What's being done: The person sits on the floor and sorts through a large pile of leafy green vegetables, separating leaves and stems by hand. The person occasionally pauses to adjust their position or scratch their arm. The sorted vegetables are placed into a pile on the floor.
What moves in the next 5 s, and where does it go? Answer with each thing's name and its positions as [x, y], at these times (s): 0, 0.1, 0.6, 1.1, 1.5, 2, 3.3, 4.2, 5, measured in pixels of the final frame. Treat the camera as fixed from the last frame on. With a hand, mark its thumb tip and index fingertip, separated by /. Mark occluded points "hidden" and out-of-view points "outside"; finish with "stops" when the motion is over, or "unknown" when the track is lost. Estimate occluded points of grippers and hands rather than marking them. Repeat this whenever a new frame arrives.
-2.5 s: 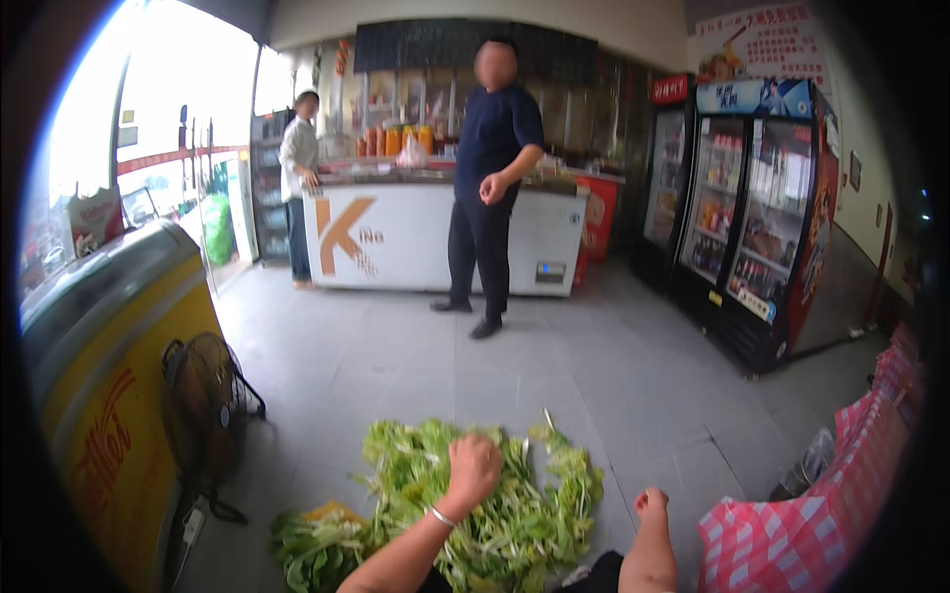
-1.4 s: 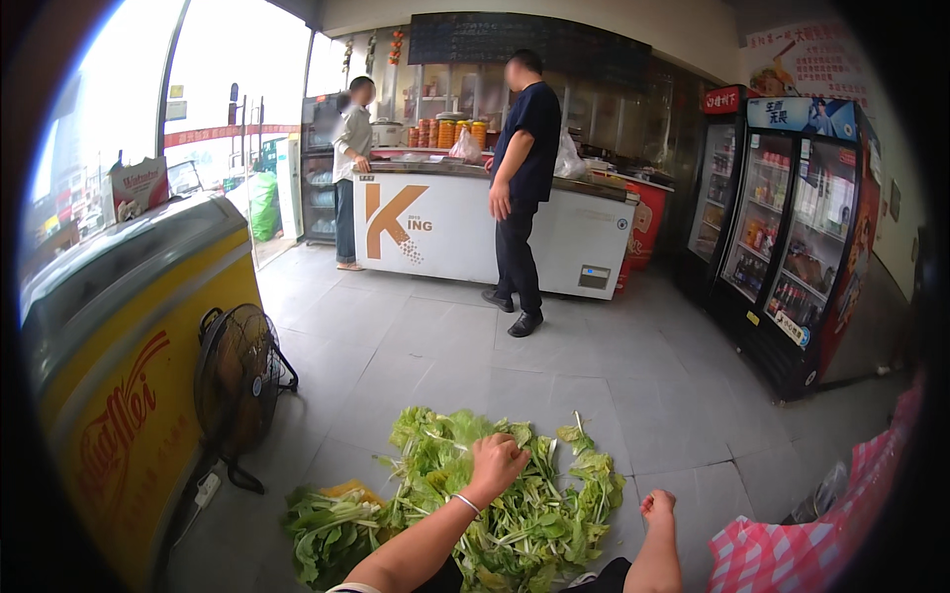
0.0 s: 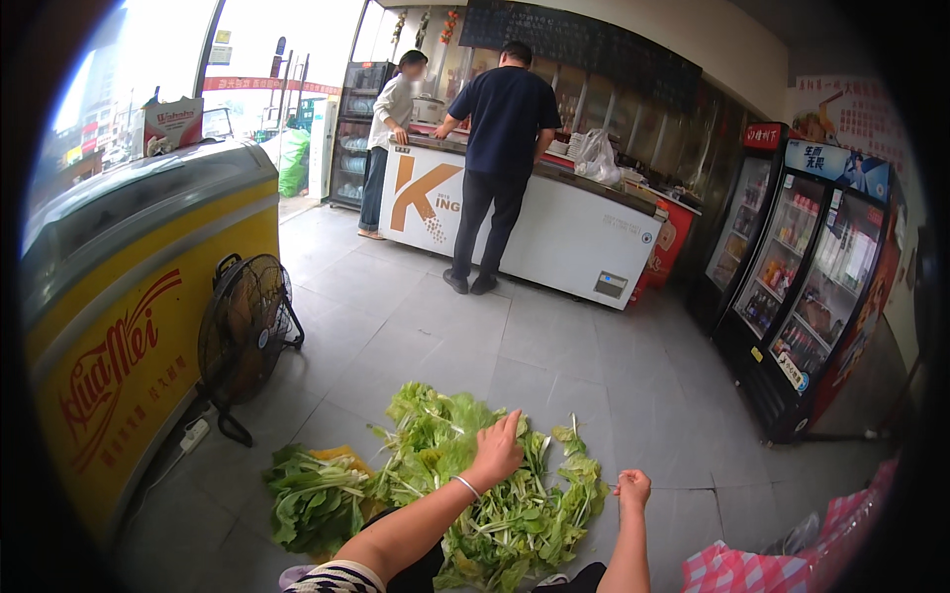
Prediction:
left hand: [514, 448]/[516, 410] [516, 448]/[515, 411] [513, 450]/[510, 415] [488, 437]/[489, 412] [489, 439]/[490, 417] [487, 439]/[488, 418] [483, 450]/[482, 428] [488, 452]/[479, 441] [482, 439]/[470, 417]
right hand: [623, 477]/[623, 474] [629, 480]/[630, 478] [648, 524]/[652, 522] [653, 509]/[653, 509] [654, 513]/[652, 513] [649, 513]/[648, 513] [629, 514]/[639, 512] [630, 518]/[646, 513] [638, 510]/[654, 506]

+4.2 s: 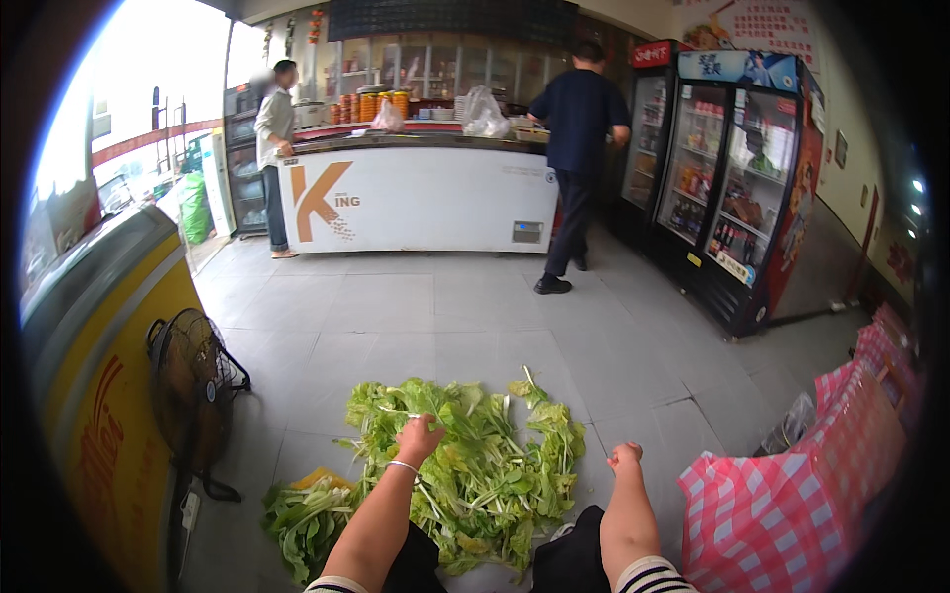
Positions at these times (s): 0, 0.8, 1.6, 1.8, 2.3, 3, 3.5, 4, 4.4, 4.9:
left hand: [446, 431]/[434, 422] [434, 420]/[416, 402] [434, 425]/[418, 405] [433, 426]/[418, 406] [435, 427]/[422, 409] [437, 427]/[425, 412] [441, 427]/[430, 412] stops

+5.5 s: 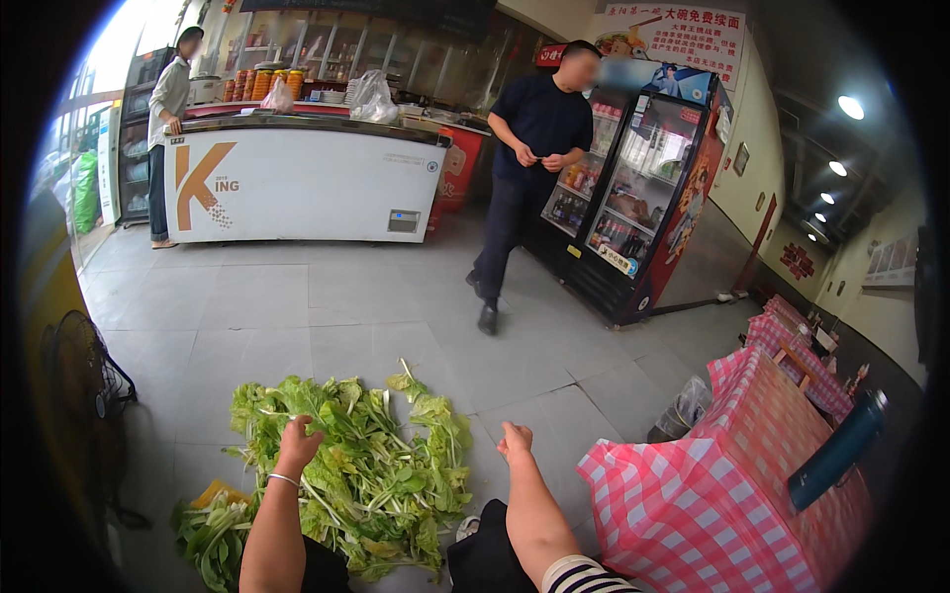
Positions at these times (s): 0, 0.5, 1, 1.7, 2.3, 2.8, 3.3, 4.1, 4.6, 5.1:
left hand: [322, 434]/[309, 420] [320, 434]/[307, 421] [313, 434]/[302, 419] [316, 435]/[309, 424] [323, 433]/[306, 407] [327, 430]/[312, 412] [325, 432]/[313, 415] [315, 432]/[306, 418] [305, 432]/[294, 409] [280, 417]/[273, 409]
right hand: [503, 427]/[507, 430] [501, 426]/[499, 432] [495, 429]/[494, 432] [487, 435]/[502, 425] [496, 436]/[506, 425] [497, 434]/[508, 423] [498, 435]/[507, 425] [492, 438]/[499, 429] stops

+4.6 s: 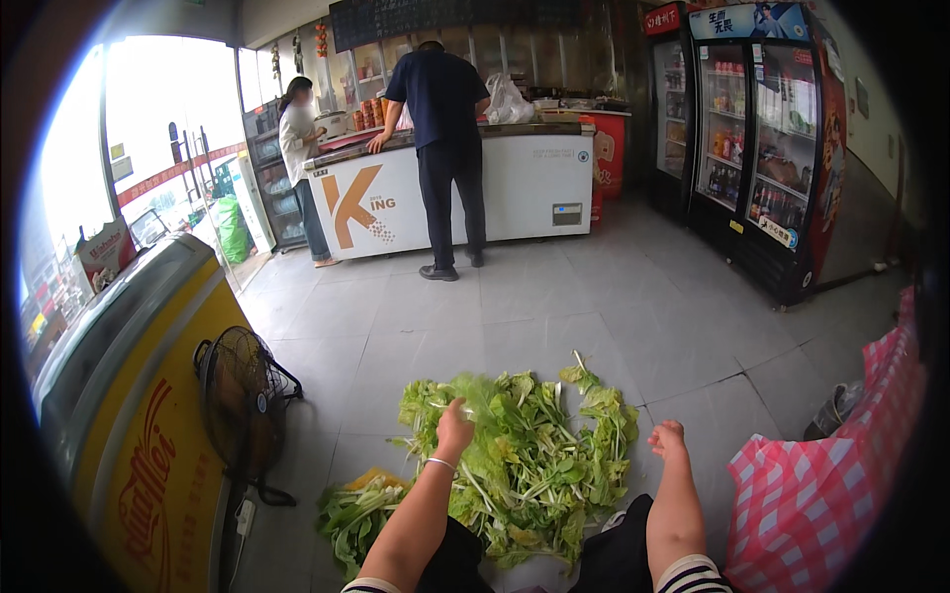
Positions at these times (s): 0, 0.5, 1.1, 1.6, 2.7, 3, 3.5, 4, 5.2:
left hand: [472, 423]/[463, 401] [448, 409]/[442, 401] [583, 344]/[582, 318] [704, 470]/[718, 426] [686, 529]/[716, 450] [628, 511]/[630, 421] [499, 441]/[486, 391] [504, 470]/[508, 471] [499, 477]/[509, 485]
right hand: [655, 431]/[661, 423] [649, 433]/[654, 424] [641, 438]/[642, 431] [632, 437]/[635, 430] [614, 436]/[616, 434] [616, 437]/[617, 433] [606, 453]/[605, 448] [533, 474]/[545, 446] [596, 420]/[594, 416]

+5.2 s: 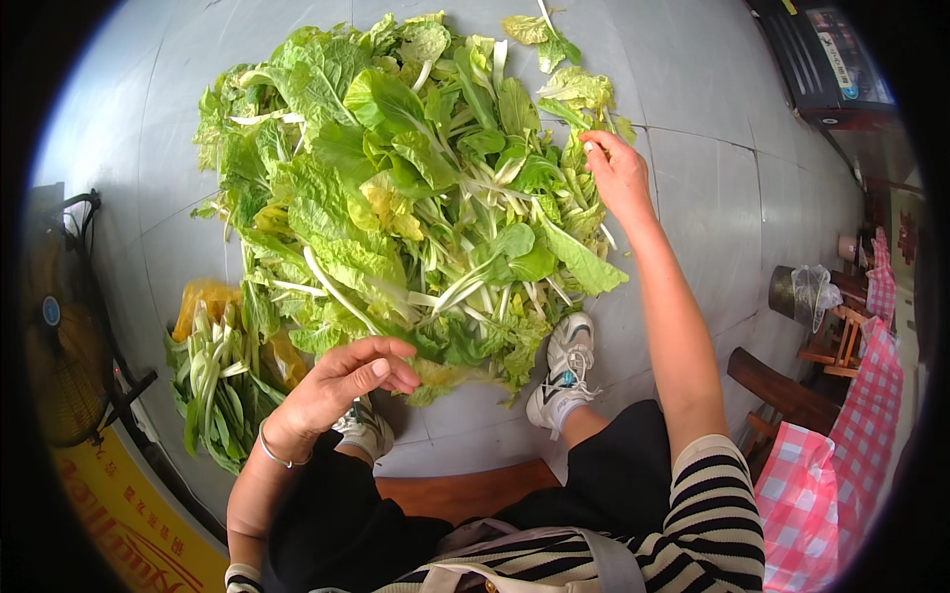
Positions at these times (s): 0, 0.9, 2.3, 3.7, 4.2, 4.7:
bunch of green leaves with white stems: [572, 122] [615, 128] [354, 348] [375, 340] [303, 346] [306, 344]
left hand: [387, 361]/[411, 352] [377, 337]/[406, 339] [352, 314]/[364, 314] [327, 271]/[356, 260] [254, 310]/[269, 303] [262, 308]/[279, 302]
right hand: [586, 152]/[582, 139] [603, 141]/[605, 149] [587, 175]/[596, 166] [434, 348]/[417, 346] [486, 296]/[480, 235] [617, 139]/[635, 123]

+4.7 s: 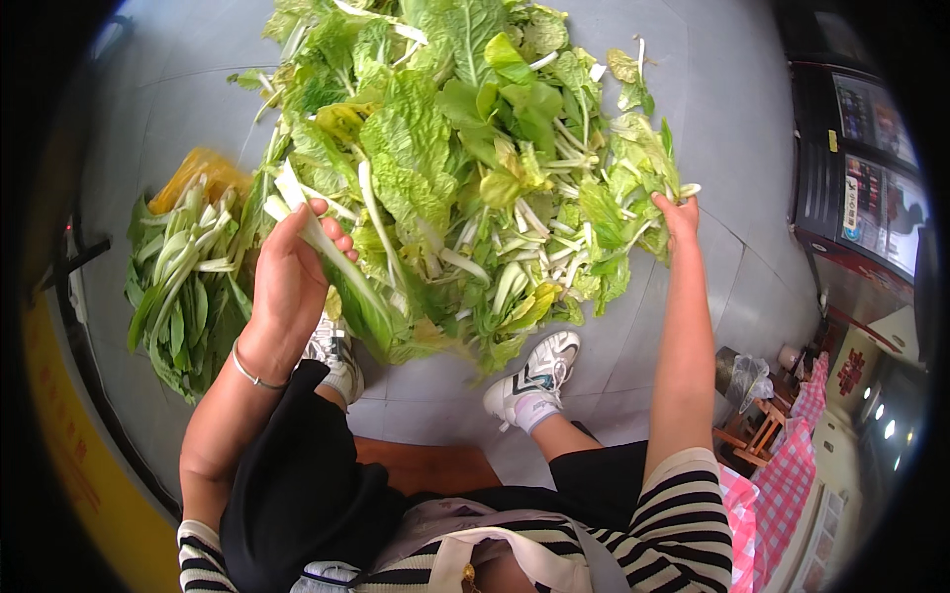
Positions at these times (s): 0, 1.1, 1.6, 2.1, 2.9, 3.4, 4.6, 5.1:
bunch of green leaves with white stems: [338, 264] [346, 285] [349, 290] [358, 278] [376, 229] [125, 267] [182, 274] [182, 274]
small bok choy head: hidden hidden [521, 276] [573, 231] [426, 202] [78, 219] [222, 220] [223, 238]
left hand: [303, 206]/[324, 207] [325, 227]/[349, 233] [334, 227]/[356, 235] [351, 234]/[369, 239] [407, 265]/[388, 211] [101, 237]/[98, 236] [254, 328]/[251, 303] [294, 309]/[296, 300]
right hand: [656, 191]/[672, 185] [475, 336]/[484, 284] [526, 289]/[507, 276] [580, 249]/[577, 243] [432, 276]/[420, 231] [431, 289]/[425, 267] [435, 318]/[422, 297] [405, 233]/[433, 171]

